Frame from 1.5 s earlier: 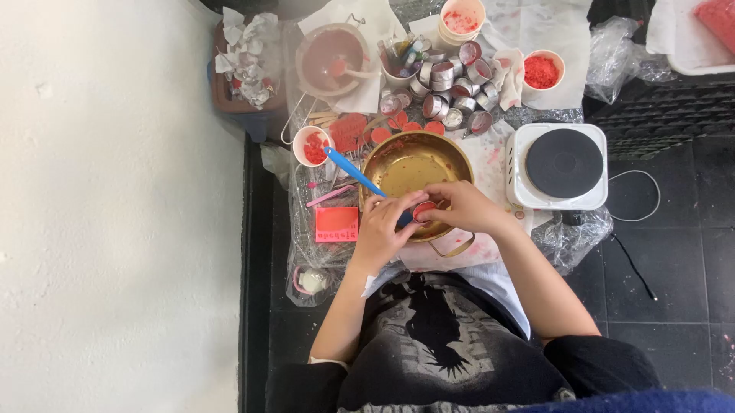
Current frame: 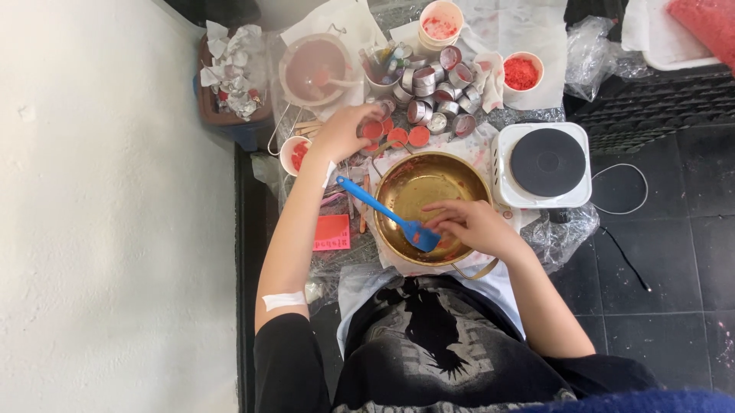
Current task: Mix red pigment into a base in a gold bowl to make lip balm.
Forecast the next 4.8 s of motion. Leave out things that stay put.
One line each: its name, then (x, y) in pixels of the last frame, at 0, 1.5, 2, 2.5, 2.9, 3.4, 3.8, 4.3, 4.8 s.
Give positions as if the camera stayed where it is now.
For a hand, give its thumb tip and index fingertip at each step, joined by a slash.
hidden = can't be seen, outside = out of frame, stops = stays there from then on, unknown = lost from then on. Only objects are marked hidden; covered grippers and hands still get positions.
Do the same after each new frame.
blue silicone spatula: (388, 213) (393, 214) (392, 215) (386, 199) (385, 205) (387, 221) (388, 222) (378, 207) (287, 113)
left hand: (370, 144)/(380, 113) (383, 213)/(369, 180) (370, 221)/(354, 208) (356, 213)/(341, 212) (355, 220)/(343, 220) (356, 234)/(363, 233) (358, 234)/(364, 230) (353, 221)/(344, 219) (274, 130)/(259, 128)
right hand: (445, 226)/(424, 207) (428, 235)/(419, 220) (430, 217)/(428, 210) (451, 192)/(450, 184) (443, 196)/(442, 177) (431, 195)/(422, 185) (430, 204)/(427, 193) (443, 209)/(446, 199) (442, 220)/(428, 207)

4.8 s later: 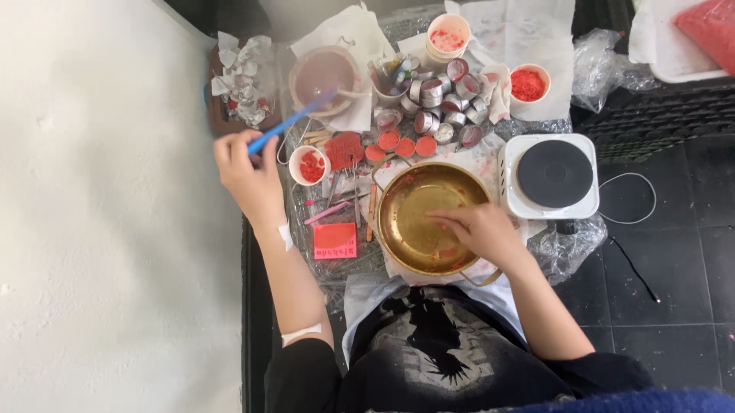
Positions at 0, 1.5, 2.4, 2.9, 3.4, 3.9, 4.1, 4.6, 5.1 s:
blue silicone spatula: (292, 120) (321, 104) stops
pink rectangular silicone mold: (334, 241) (334, 241) (334, 241) (334, 241) (334, 241) (315, 232) (312, 232) (281, 246) (286, 242)
left hand: (279, 138)/(264, 135) (468, 257)/(465, 200) (427, 208)/(418, 210) (376, 216)/(369, 193) (355, 229)/(312, 215) (360, 235)/(328, 210) (355, 234)/(328, 211) (332, 239)/(326, 228) (352, 217)/(345, 204)
right hand: (444, 225)/(431, 212) (493, 185)/(436, 195) (457, 212)/(456, 183) (474, 209)/(472, 178) (453, 220)/(445, 209) (451, 211)/(444, 201) (431, 231)/(424, 217) (424, 230)/(417, 218) (404, 223)/(399, 187)

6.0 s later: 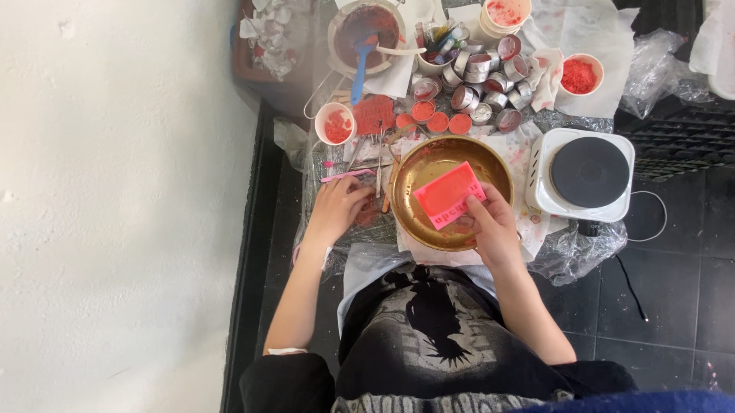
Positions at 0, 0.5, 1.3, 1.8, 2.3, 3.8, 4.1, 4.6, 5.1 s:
pink rectangular silicone mold: (449, 195) (451, 196) (453, 197) (453, 197) (450, 198) (450, 205) (451, 204) (465, 206) (501, 200)
left hand: (363, 203)/(371, 192) (364, 198)/(371, 190) (369, 193)/(370, 193) (364, 196)/(368, 195) (351, 202)/(354, 190) (354, 221)/(359, 208) (356, 220)/(355, 211) (415, 208)/(408, 204) (435, 210)/(442, 189)
right hand: (473, 197)/(466, 186) (475, 198)/(467, 186) (476, 197)/(467, 189) (476, 197)/(466, 187) (475, 196)/(466, 186) (477, 199)/(468, 188) (478, 199)/(469, 189) (486, 204)/(479, 190) (497, 213)/(481, 195)

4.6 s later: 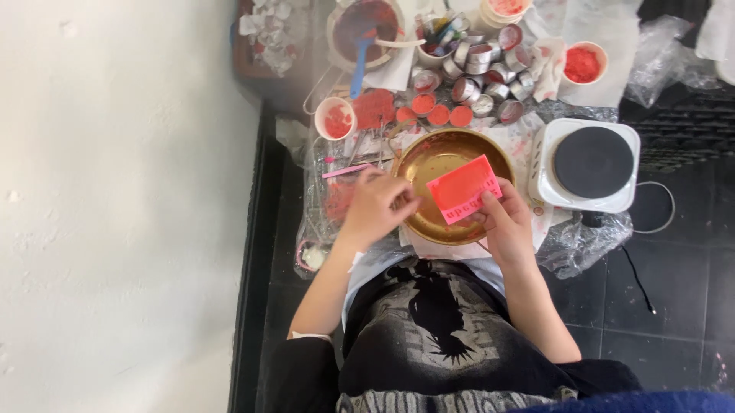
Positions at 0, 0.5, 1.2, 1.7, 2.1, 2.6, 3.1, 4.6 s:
pink rectangular silicone mold: (464, 189) (464, 190) (452, 199) (384, 191) (446, 198) (445, 201) (445, 194) (432, 181)
left hand: (417, 197)/(409, 194) (437, 200)/(443, 178) (435, 212)/(431, 186) (370, 204)/(372, 191) (434, 216)/(438, 205) (439, 216)/(435, 196) (449, 205)/(445, 182) (417, 188)/(418, 170)
right hand: (489, 192)/(481, 179) (499, 201)/(484, 183) (483, 205)/(470, 195) (468, 216)/(458, 199) (477, 205)/(477, 187) (477, 204)/(475, 194) (456, 196)/(462, 188) (479, 195)/(487, 192)

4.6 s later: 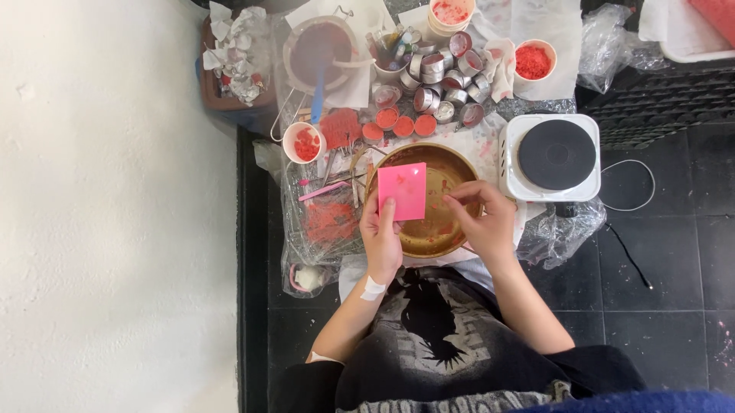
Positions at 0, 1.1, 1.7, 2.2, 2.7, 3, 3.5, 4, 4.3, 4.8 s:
pink rectangular silicone mold: (402, 192) (414, 204) (402, 196) (411, 202) (389, 199) (325, 200) (293, 144) (310, 146) (312, 148) (321, 156)
left hand: (389, 201)/(387, 182) (416, 211)/(412, 205) (398, 203)/(389, 184) (414, 214)/(407, 204) (388, 208)/(380, 195) (327, 208)/(315, 198) (293, 157)/(290, 148) (325, 158)/(308, 143) (329, 162)/(307, 142) (451, 226)/(447, 181)
right hand: (448, 200)/(456, 196) (429, 191)/(435, 185) (430, 204)/(427, 189) (424, 200)/(431, 194) (447, 191)/(454, 180) (440, 207)/(439, 194) (447, 210)/(439, 198) (461, 213)/(439, 201) (446, 213)/(445, 195) (457, 195)/(443, 181)

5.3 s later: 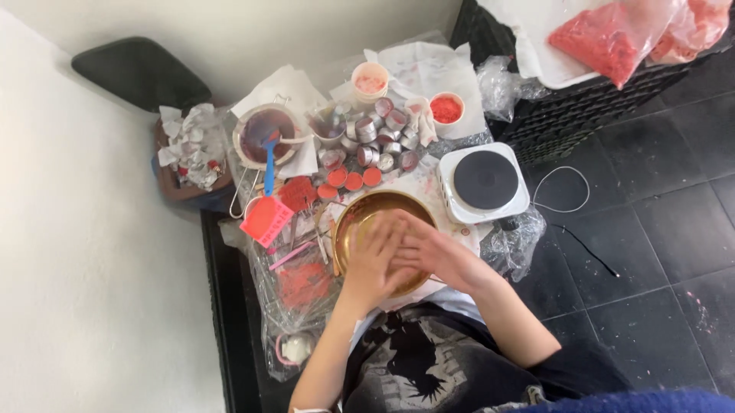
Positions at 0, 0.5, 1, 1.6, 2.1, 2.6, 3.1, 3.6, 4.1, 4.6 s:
paper cup of red pigment: (447, 110) (447, 110) (453, 123) (433, 163) (390, 235) (381, 233) (370, 233) (375, 243) (386, 231) (376, 235)
left hand: (415, 271)/(407, 224) (374, 237)/(385, 220) (439, 166)/(438, 126) (431, 194)/(410, 138) (407, 263)/(371, 218) (399, 261)/(371, 220) (384, 250)/(355, 217) (396, 257)/(371, 222) (394, 254)/(368, 216) (400, 252)/(364, 215)
right hand: (432, 231)/(396, 214) (470, 148)/(468, 134) (451, 143)/(456, 101) (430, 197)/(430, 137) (385, 258)/(384, 214) (383, 265)/(378, 205) (381, 268)/(376, 209) (378, 271)/(367, 218) (376, 255)/(389, 211) (379, 276)/(375, 214)

